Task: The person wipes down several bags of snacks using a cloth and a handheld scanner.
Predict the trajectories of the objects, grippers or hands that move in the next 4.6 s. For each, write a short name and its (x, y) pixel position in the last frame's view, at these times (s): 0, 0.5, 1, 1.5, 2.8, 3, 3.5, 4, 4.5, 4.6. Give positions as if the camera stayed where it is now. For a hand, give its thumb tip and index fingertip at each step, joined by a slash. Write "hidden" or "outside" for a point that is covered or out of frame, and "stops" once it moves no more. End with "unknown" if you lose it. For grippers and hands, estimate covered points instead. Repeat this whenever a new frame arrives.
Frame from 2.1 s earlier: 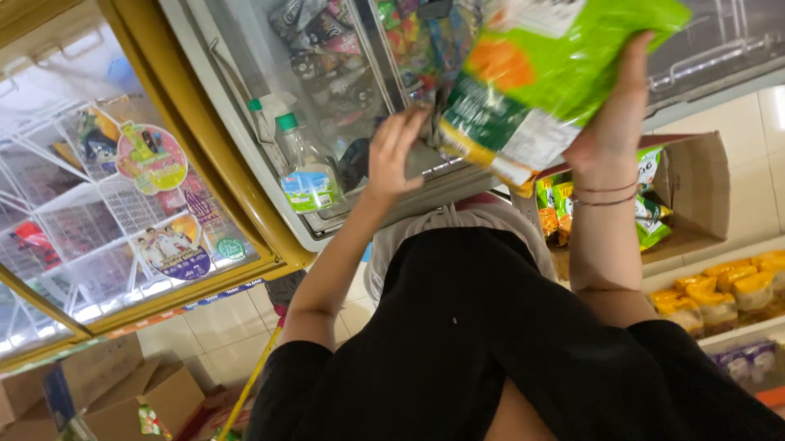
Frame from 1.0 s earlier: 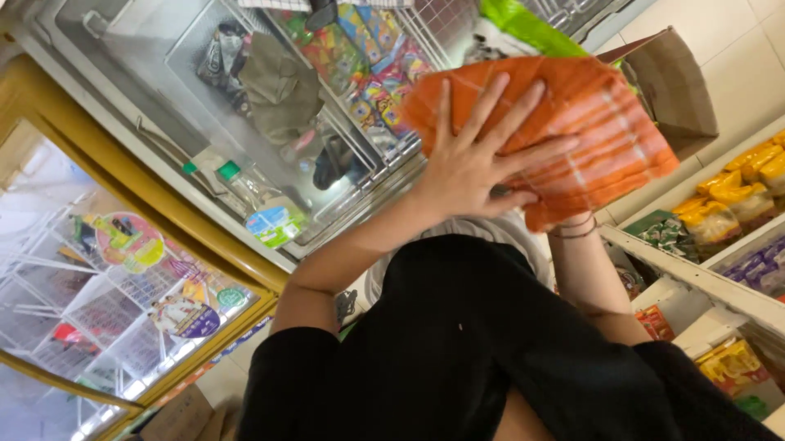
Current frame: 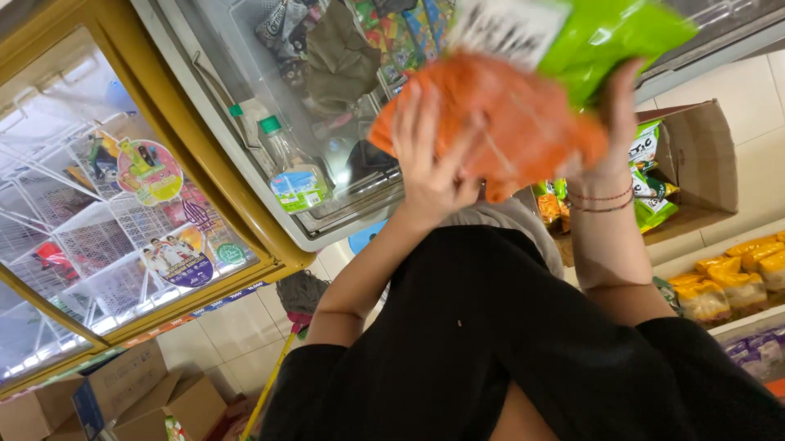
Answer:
green Tic Tic snack bag: (558, 43) (576, 32) (516, 23) (470, 43) (666, 44) (689, 42) outside outside outside outside
orange checked cloth: (491, 123) (418, 82) (439, 164) (467, 141) (469, 92) (456, 66) (458, 76) stops
black handheld barcode scanner: outside outside outside outside outside outside outside outside (446, 9) (463, 49)
left hand: (488, 167)/(486, 123) (446, 142)/(421, 98) (405, 135)/(399, 84) (474, 153)/(506, 115) (465, 107)/(478, 77) (490, 135)/(511, 69) (468, 83)/(452, 51) outside (421, 90)/(426, 45) (415, 132)/(421, 80)
right hand: (651, 61)/(592, 25) (688, 7)/outside (623, 11)/outside (543, 67)/(534, 71) outside outside (576, 35)/outside outside outside outside

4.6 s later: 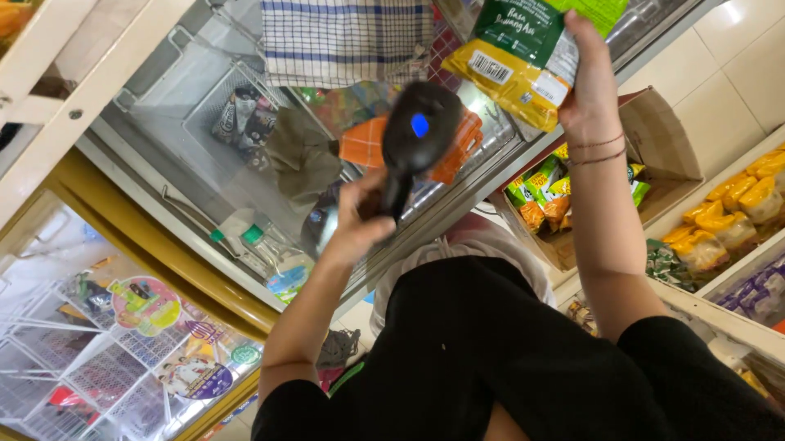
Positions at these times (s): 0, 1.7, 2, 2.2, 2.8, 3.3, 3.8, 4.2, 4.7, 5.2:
green Tic Tic snack bag: hidden hidden hidden hidden hidden (616, 176) (625, 175) (666, 218) (585, 174) (518, 164)
olive green cloth: (302, 154) (302, 154) (302, 154) (302, 154) (302, 154) (302, 154) (302, 154) (302, 154) (302, 154) (287, 139)
black handheld barcode scanner: (413, 141) (330, 37) stops

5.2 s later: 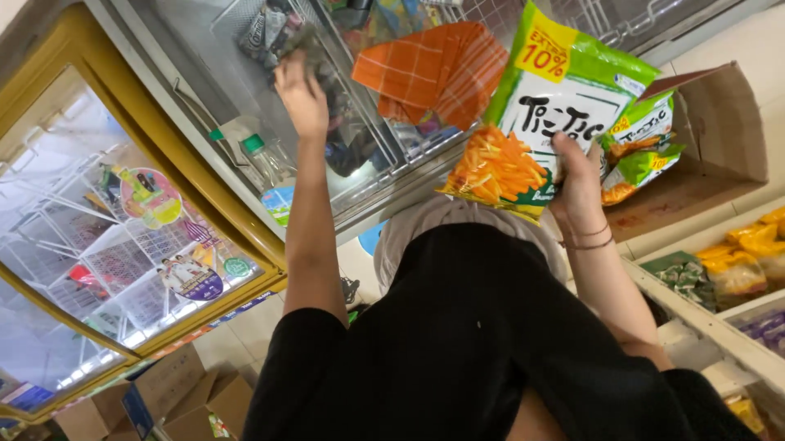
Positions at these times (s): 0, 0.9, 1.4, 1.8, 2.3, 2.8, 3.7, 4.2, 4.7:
green Tic Tic snack bag: (546, 123) (527, 131) (508, 166) (483, 108) (510, 107) (489, 123) (472, 62) (515, 100) (551, 111)
olive green cloth: (313, 61) (417, 148) (453, 132) (489, 170) (396, 184) (426, 187) (467, 138) (472, 200) (411, 141)
left hand: (319, 77)/(313, 48) (409, 182)/(412, 132) (471, 170)/(474, 122) (485, 203)/(513, 167) (396, 197)/(412, 158) (430, 211)/(442, 207) (487, 172)/(484, 128) (472, 202)/(488, 188) (460, 143)/(438, 74)
right hand: (556, 139)/(564, 116) (512, 158)/(561, 125) (532, 152)/(509, 128) (551, 123)/(508, 98) (632, 66)/(589, 54) (568, 120)/(517, 77) (488, 161)/(508, 106) (597, 90)/(538, 52) (585, 129)/(550, 82)

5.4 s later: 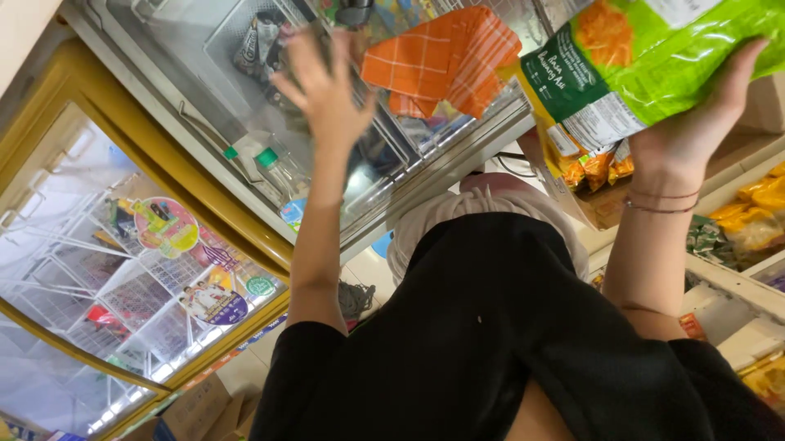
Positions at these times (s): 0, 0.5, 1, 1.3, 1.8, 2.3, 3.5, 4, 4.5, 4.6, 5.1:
green Tic Tic snack bag: (638, 61) (668, 86) (640, 101) (638, 103) (660, 96) (662, 102) (604, 125) (589, 137) (534, 130) (550, 121) (531, 78)
orange checked cloth: (439, 61) (455, 62) (451, 66) (435, 56) (522, 68) (454, 51) (565, 73) (528, 92) (426, 104) (451, 106) (449, 181)
left hand: (372, 92)/(340, 32) (416, 88)/(427, 40) (416, 77)/(421, 48) (379, 1)/(373, 2) (527, 6)/(506, 9) (432, 19)/(419, 24) (589, 142)/(584, 67) (562, 197)/(561, 113) (501, 179)/(443, 98) (506, 177)/(447, 98) (489, 193)/(405, 125)
right hand: (754, 57)/(716, 8) (742, 106)/(731, 71) (701, 114)/(686, 86) (702, 113)/(685, 85) (730, 106)/(710, 73) (734, 112)/(714, 86) (599, 125)/(581, 85) (581, 129)/(563, 84) (604, 108)/(547, 96) (618, 101)/(559, 79) (659, 37)/(604, 4)

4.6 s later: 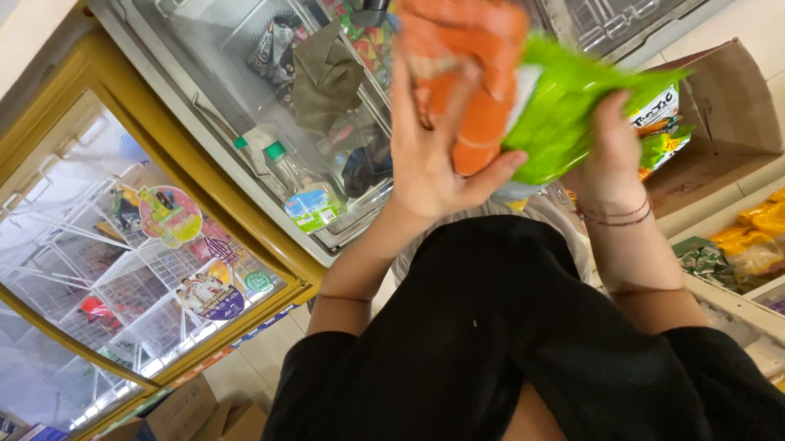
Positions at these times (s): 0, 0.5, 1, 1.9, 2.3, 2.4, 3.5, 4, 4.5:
green Tic Tic snack bag: (558, 110) (541, 65) (542, 77) (596, 81) (634, 34) (634, 23) (522, 32) (581, 41) (603, 42)
orange checked cloth: (464, 74) (456, 161) (498, 155) (510, 74) (464, 93) (445, 77) (412, 43) stops
black handheld barcode scanner: (372, 11) (372, 11) (372, 11) (372, 11) (372, 11) (372, 11) (372, 11) outside (441, 75)
left hand: (514, 155)/(459, 71) (496, 176)/(415, 108) (513, 200)/(546, 202) (534, 115)/(503, 31) (482, 121)/(484, 80) (473, 107)/(474, 65) (430, 64)/(429, 27) outside (407, 116)/(406, 86)
right hand: (626, 88)/(567, 70) (667, 24)/outside (620, 35)/(576, 15) (667, 58)/(625, 23) outside outside (570, 60)/(531, 38) (611, 56)/(607, 35) (665, 37)/(636, 28)

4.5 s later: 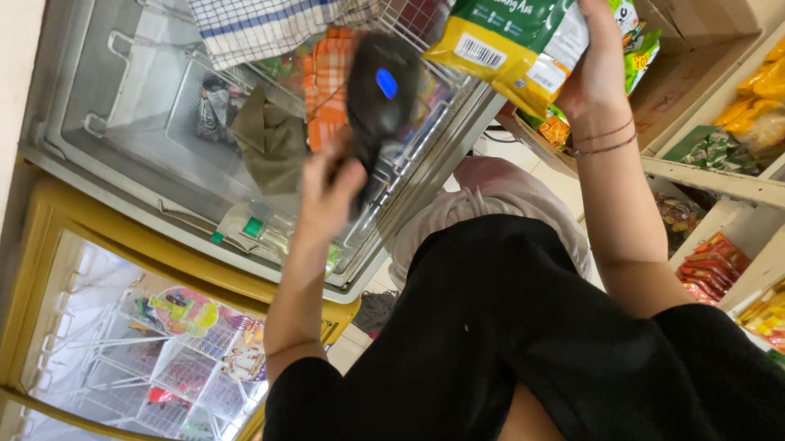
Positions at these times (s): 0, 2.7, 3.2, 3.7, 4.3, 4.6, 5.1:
green Tic Tic snack bag: (521, 37) outside hidden hidden hidden hidden hidden
green Tic Tic snack bag: hidden hidden (633, 69) (635, 50) (662, 48) (696, 93) (777, 139)
black handheld barcode scanner: (377, 108) (317, 63) stops
left hand: (357, 165)/(346, 131) outside (543, 137)/(556, 112) (612, 42)/(600, 6) (612, 33)/(625, 25) (638, 23)/(650, 16) (758, 98)/(751, 39)

